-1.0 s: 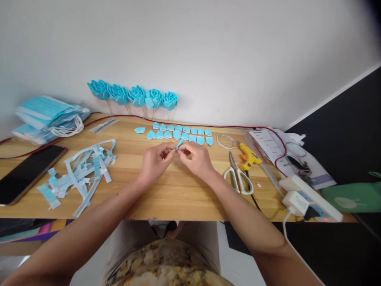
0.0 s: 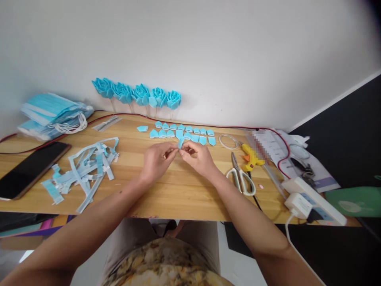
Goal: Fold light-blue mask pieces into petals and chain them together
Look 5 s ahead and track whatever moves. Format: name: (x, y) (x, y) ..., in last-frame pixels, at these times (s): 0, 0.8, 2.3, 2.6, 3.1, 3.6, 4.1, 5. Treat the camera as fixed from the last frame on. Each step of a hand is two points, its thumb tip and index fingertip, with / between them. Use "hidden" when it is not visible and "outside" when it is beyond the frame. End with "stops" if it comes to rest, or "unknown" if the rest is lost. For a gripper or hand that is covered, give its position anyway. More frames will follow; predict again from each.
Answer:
light-blue folded petal chain: (181, 142) (181, 144) (180, 147) (180, 144) (168, 159) stops
left hand: (175, 150)/(177, 151) (176, 150)/(180, 151) (174, 151)/(176, 154) (170, 145)/(170, 148) (105, 143)/(104, 145) (93, 151)/(93, 155) (105, 171)/(109, 158) (71, 160)/(79, 152)
right hand: (182, 152)/(182, 154) (183, 150)/(186, 155) (184, 153)/(183, 156) (185, 150)/(187, 154) (179, 161)/(179, 165) (190, 147)/(183, 141) (197, 140)/(191, 135) (201, 137)/(196, 133)

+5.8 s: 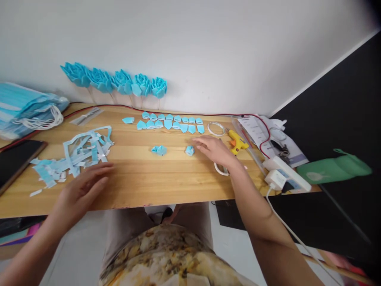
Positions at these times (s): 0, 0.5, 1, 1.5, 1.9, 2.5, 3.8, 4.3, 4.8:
light-blue mask petal: (189, 150) (187, 149) (176, 148) (174, 144) (172, 144) (170, 136) (175, 135) (170, 135) (171, 132)
left hand: (109, 182)/(118, 173) (160, 168)/(167, 159) (176, 152)/(174, 154) (173, 147)/(170, 151) (170, 146)/(166, 151) (167, 142)/(168, 147) (167, 143)/(173, 142) (161, 138)/(163, 141) (84, 136)/(88, 140)
right hand: (198, 146)/(191, 141) (194, 147)/(193, 148) (183, 142)/(178, 138) (180, 142)/(181, 145) (179, 142)/(181, 146) (177, 138)/(180, 142) (177, 140)/(177, 145) (179, 139)/(180, 143) (179, 136)/(180, 140)

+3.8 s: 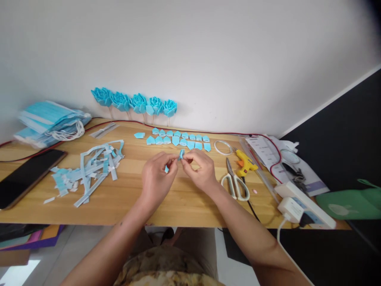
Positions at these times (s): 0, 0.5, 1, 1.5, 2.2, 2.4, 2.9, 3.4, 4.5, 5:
light-blue folded petal chain: (167, 169) (167, 169) (167, 169) (167, 169) (167, 169) (167, 169) (167, 169) (165, 163) (158, 172) (158, 173)
light-blue mask petal: (182, 154) (178, 154) (179, 151) (178, 153) (174, 160) (173, 159) (181, 153) (180, 159) (170, 176) (170, 176)
left hand: (174, 162)/(180, 161) (168, 157)/(170, 159) (100, 149)/(102, 153) (94, 151)/(97, 152) (170, 162)/(168, 171) (169, 162)/(165, 171) (160, 155)/(160, 152) (167, 156)/(165, 162) (164, 166)/(165, 172) (164, 166)/(167, 170)
right hand: (184, 160)/(183, 164) (185, 158)/(186, 163) (185, 155)/(187, 159) (184, 156)/(185, 159) (181, 162)/(183, 166) (182, 158)/(181, 163) (189, 151)/(188, 154) (185, 154)/(184, 155) (172, 169)/(171, 164) (172, 169)/(170, 165)

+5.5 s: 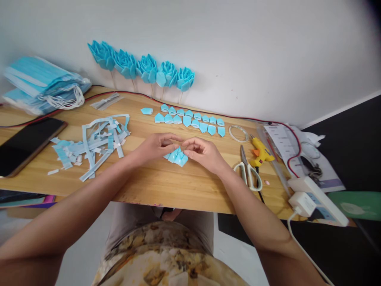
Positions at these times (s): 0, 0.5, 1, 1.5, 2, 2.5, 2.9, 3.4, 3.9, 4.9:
light-blue folded petal chain: (173, 155) (174, 149) (178, 143) (177, 145) (185, 144) (185, 144) (184, 143) (185, 141) (186, 147) (186, 154)
light-blue mask petal: (182, 160) (182, 155) (185, 151) (184, 153) (186, 154) (185, 155) (185, 153) (185, 152) (186, 159) (186, 165)
left hand: (178, 147)/(182, 143) (179, 139)/(181, 129) (185, 153)/(179, 122) (183, 155)/(182, 124) (186, 152)/(181, 123) (186, 153)/(181, 124) (184, 152)/(181, 124) (181, 145)/(179, 123) (183, 150)/(183, 127) (183, 155)/(186, 130)
right hand: (184, 152)/(183, 147) (186, 149)/(184, 144) (188, 145)/(187, 139) (186, 149)/(183, 135) (188, 152)/(183, 133) (186, 152)/(182, 132) (188, 150)/(184, 130) (188, 148)/(186, 130) (187, 149)/(184, 132) (188, 147)/(184, 135)

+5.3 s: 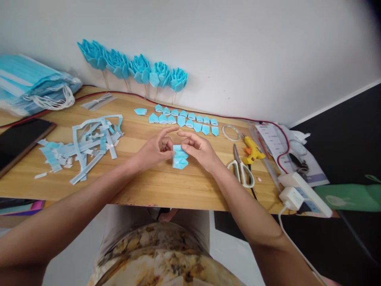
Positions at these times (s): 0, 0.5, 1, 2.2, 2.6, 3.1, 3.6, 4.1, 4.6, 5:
light-blue folded petal chain: (179, 153) (180, 153) (180, 153) (179, 153) (178, 148) (181, 146) (178, 142) (178, 143) (172, 132) (172, 134)
light-blue mask petal: (180, 164) (180, 165) (180, 165) (179, 164) (178, 158) (183, 157) (179, 153) (178, 154) (176, 142) (178, 143)
left hand: (177, 154)/(179, 129) (177, 155)/(180, 128) (177, 155)/(180, 128) (176, 154)/(179, 129) (175, 149)/(175, 125) (177, 147)/(177, 126) (175, 149)/(176, 127) (178, 149)/(177, 127) (171, 140)/(167, 122) (172, 141)/(170, 124)

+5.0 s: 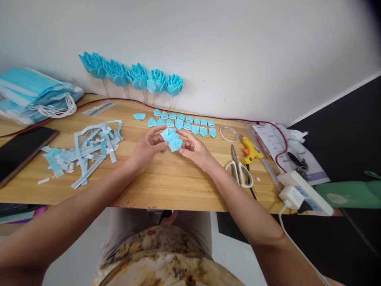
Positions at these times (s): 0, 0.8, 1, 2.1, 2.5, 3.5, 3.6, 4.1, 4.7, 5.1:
light-blue folded petal chain: (170, 137) (165, 147) (165, 147) (169, 146) stops
light-blue mask petal: (139, 116) (139, 116) (139, 116) (139, 116) (143, 115) (184, 138) (183, 139) (178, 139) (181, 136) (183, 138)
left hand: (169, 144)/(168, 128) (160, 137)/(157, 124) (161, 138)/(158, 125) (136, 117)/(137, 116) (137, 117)/(134, 121) (181, 137)/(180, 140) (181, 141)/(178, 144) (177, 139)/(171, 145) (177, 144)/(180, 145) (178, 144)/(180, 145)
right hand: (178, 150)/(175, 132) (184, 148)/(178, 132) (180, 151)/(176, 131) (185, 141)/(188, 152) (186, 140)/(190, 152) (185, 142)/(185, 140) (184, 143)/(184, 135) (184, 144)/(183, 148) stops

